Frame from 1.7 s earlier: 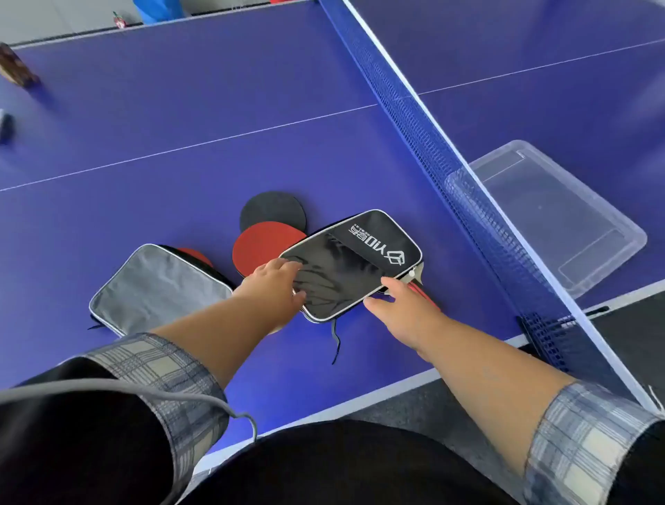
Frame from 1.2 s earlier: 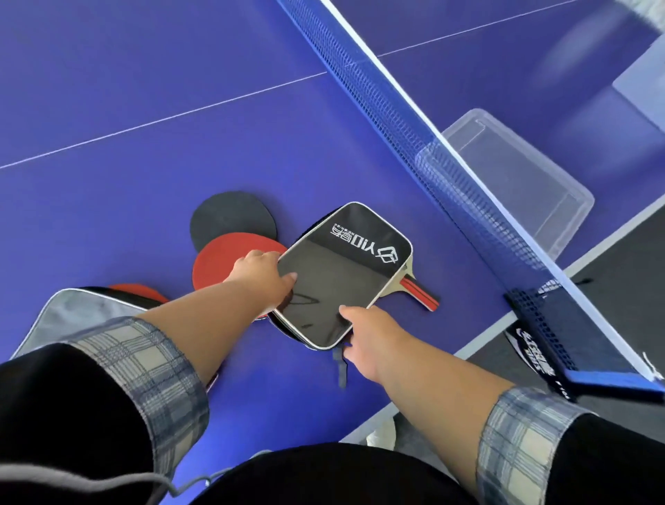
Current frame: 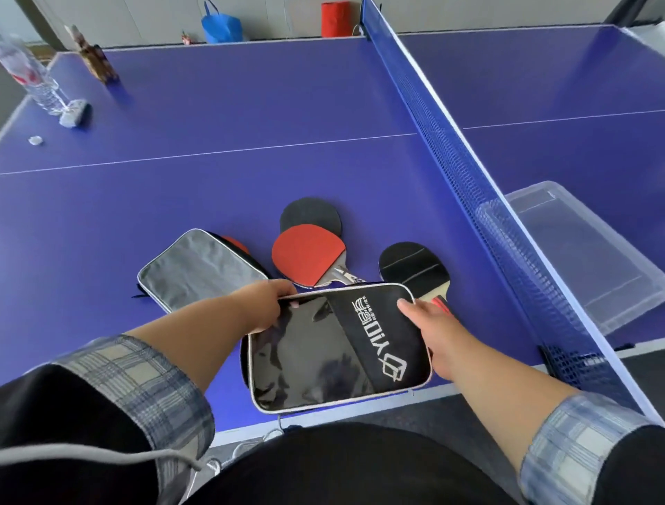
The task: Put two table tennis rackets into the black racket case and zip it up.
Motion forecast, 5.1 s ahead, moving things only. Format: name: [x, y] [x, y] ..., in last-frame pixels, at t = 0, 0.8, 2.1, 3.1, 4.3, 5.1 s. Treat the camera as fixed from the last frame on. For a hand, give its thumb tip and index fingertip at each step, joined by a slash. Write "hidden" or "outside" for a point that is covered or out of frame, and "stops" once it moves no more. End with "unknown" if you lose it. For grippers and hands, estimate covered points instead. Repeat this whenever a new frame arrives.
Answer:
black racket case with clear window: [338, 347] [304, 335] [288, 353] [276, 344] [289, 355] [290, 374]
red racket with gray handle: [313, 258] [313, 258] [313, 258] [313, 258] [313, 258] [310, 242]
left hand: [266, 307]/[294, 309] [259, 277]/[259, 267] [265, 284]/[278, 261] [276, 327]/[264, 315] [196, 378]/[226, 352] [301, 274]/[296, 275]
right hand: [397, 302]/[394, 307] [329, 380]/[329, 381] [316, 358]/[329, 364] [259, 381]/[256, 334] [257, 412]/[269, 375] [343, 262]/[349, 270]

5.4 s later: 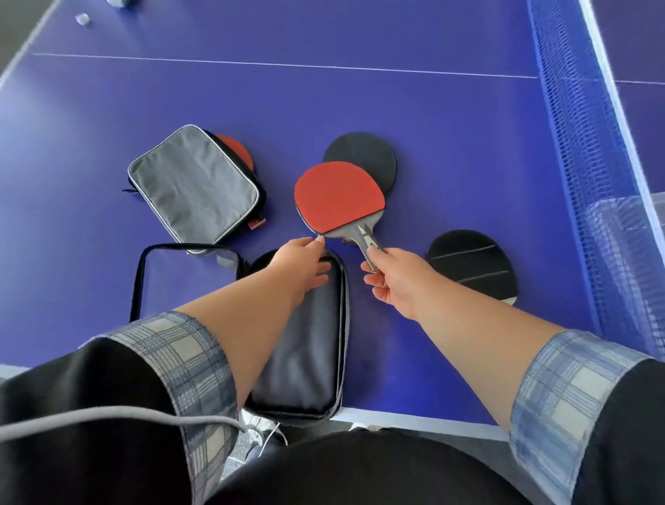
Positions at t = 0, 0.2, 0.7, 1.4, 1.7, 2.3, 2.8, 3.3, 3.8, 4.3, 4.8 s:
black racket case with clear window: [299, 338] [299, 338] [299, 338] [299, 338] [299, 338] [299, 338] [299, 338] [299, 338] [299, 338] [299, 338] [275, 304]
red racket with gray handle: [342, 204] [305, 214] [291, 312] [286, 311] [297, 303] stops
black striped racket with red handle: [473, 271] [473, 271] [473, 271] [473, 271] [473, 271] [471, 281] [347, 262] [288, 302] [284, 306] [283, 300] [264, 304]
left hand: [322, 238]/[325, 243] [273, 222]/[278, 229] [262, 316]/[258, 295] [260, 331]/[242, 301] [330, 306]/[332, 277] [443, 290]/[434, 274] [303, 264]/[305, 245] [249, 295]/[255, 270] [245, 301]/[254, 282] [244, 289]/[255, 267] [147, 334]/[122, 310]
right hand: [371, 249]/[365, 255] [331, 283]/[328, 288] [291, 402]/[310, 368] [296, 387]/[308, 383] [451, 324]/[461, 313] [502, 282]/[502, 274] [384, 257]/[386, 258] [322, 308]/[332, 299] [318, 310]/[337, 288] [319, 294]/[340, 274] [179, 366]/[203, 313]

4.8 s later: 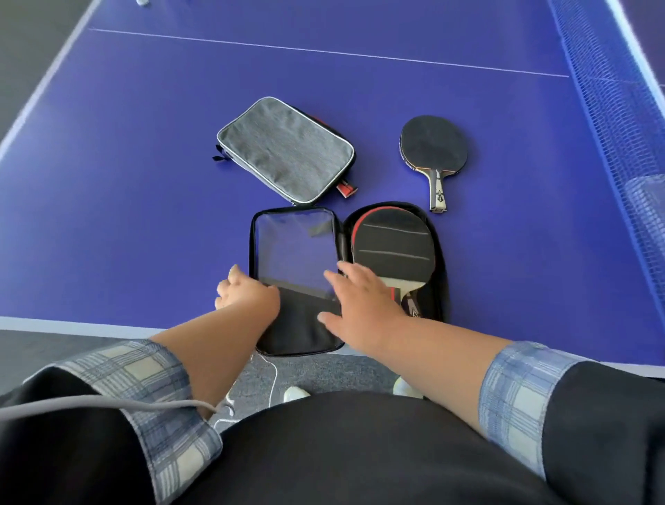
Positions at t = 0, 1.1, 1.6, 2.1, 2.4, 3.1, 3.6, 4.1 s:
black racket case with clear window: [353, 273] [404, 274] [435, 266] [437, 263] [436, 261] [433, 261] [431, 268] [408, 280]
left hand: [267, 290]/[235, 270] [436, 274]/[447, 263] [456, 268]/[460, 248] [460, 272]/[462, 243] [465, 277]/[463, 243] [469, 282]/[461, 238] [466, 278]/[461, 237] [440, 257]/[432, 232]
right hand: [319, 312]/[328, 267] [451, 295]/[456, 294] [498, 263]/[493, 259] [472, 332]/[488, 345] [445, 332]/[455, 347] [507, 335]/[509, 352] [529, 278]/[530, 291] [473, 287]/[476, 292]

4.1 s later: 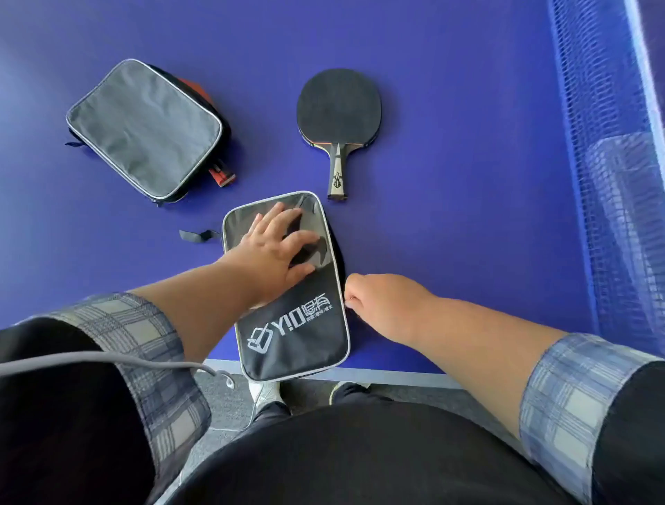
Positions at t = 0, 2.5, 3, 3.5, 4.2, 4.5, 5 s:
black racket case with clear window: [287, 285] [303, 306] [304, 299] [305, 288] [464, 251] [483, 244] [495, 250]
right hand: [350, 296]/[359, 301] [242, 255]/[276, 217] [246, 258]/[282, 215] [293, 284]/[309, 276] [531, 248]/[565, 228] [545, 240]/[564, 225] [504, 217]/[546, 182]

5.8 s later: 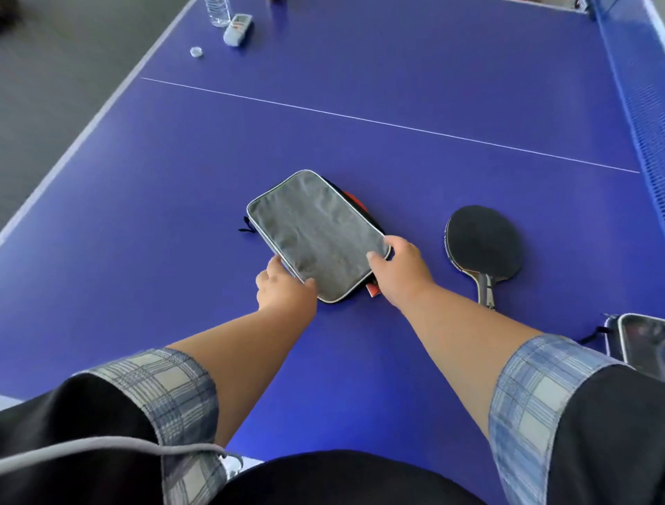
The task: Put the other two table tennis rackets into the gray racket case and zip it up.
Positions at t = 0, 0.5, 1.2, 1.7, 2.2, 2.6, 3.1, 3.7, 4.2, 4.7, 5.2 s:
gray racket case: [317, 235] [321, 243] [293, 314] [264, 333] [248, 325] [210, 334] [204, 321] stops
red racket with red handle: [355, 202] [355, 202] [355, 202] [355, 202] [355, 202] [355, 202] [355, 202] [355, 202] [355, 202] [343, 232] [258, 279]
left hand: [308, 280]/[276, 256] [287, 271]/[285, 251] [250, 357]/[247, 335] [201, 351]/[195, 344] [215, 330]/[186, 313] [156, 311]/[163, 276] [106, 341]/[135, 296] [179, 327]/[195, 309] [308, 256]/[313, 245] [316, 227]/[304, 224] [216, 280]/[217, 262]
right hand: [371, 250]/[382, 237] [370, 256]/[380, 229] [329, 388]/[354, 330] [275, 379]/[299, 370] [262, 334]/[257, 354] [170, 337]/[128, 332] [138, 375]/[153, 329] [246, 326]/[255, 305] [370, 250]/[382, 239] [357, 228]/[366, 226] [269, 308]/[283, 289]

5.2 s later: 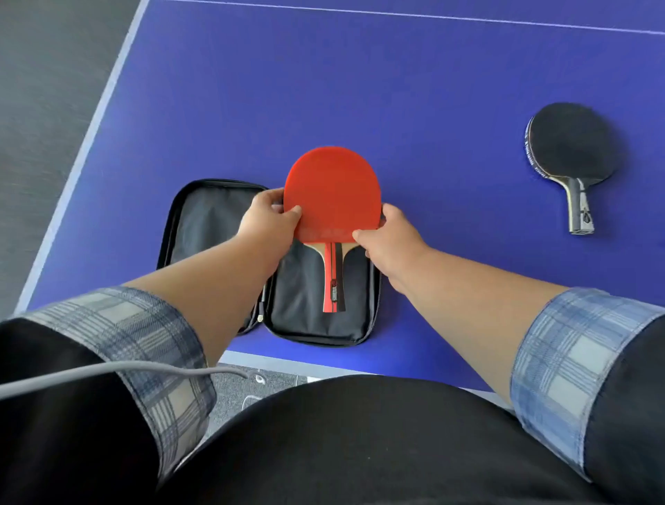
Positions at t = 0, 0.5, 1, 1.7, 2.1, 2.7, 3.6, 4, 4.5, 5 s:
gray racket case: [286, 266] [286, 266] [286, 266] [286, 266] [286, 266] [286, 266] [286, 266] [286, 266] [286, 266] [265, 256]
red racket with red handle: [332, 206] [329, 238] [326, 245] [320, 218] stops
black racket with gray handle: [570, 152] [570, 152] [570, 152] [570, 152] [574, 148] [526, 167] [327, 231] [324, 238] [313, 238] [311, 239]
left hand: [297, 207]/[290, 190] [284, 253]/[295, 229] [294, 255]/[274, 241] [482, 206]/[468, 178] [550, 165]/[531, 154] [502, 174]/[486, 153] [286, 239]/[280, 218] [291, 250]/[287, 239] [243, 245]/[234, 224] [156, 264]/[160, 269]
right hand: [355, 230]/[363, 211] [345, 265]/[359, 246] [339, 263]/[370, 248] [582, 203]/[576, 202] [620, 164]/[635, 145] [562, 179]/[565, 172] [357, 252]/[367, 229] [357, 256]/[377, 229] [312, 243]/[334, 205] [199, 285]/[225, 259]

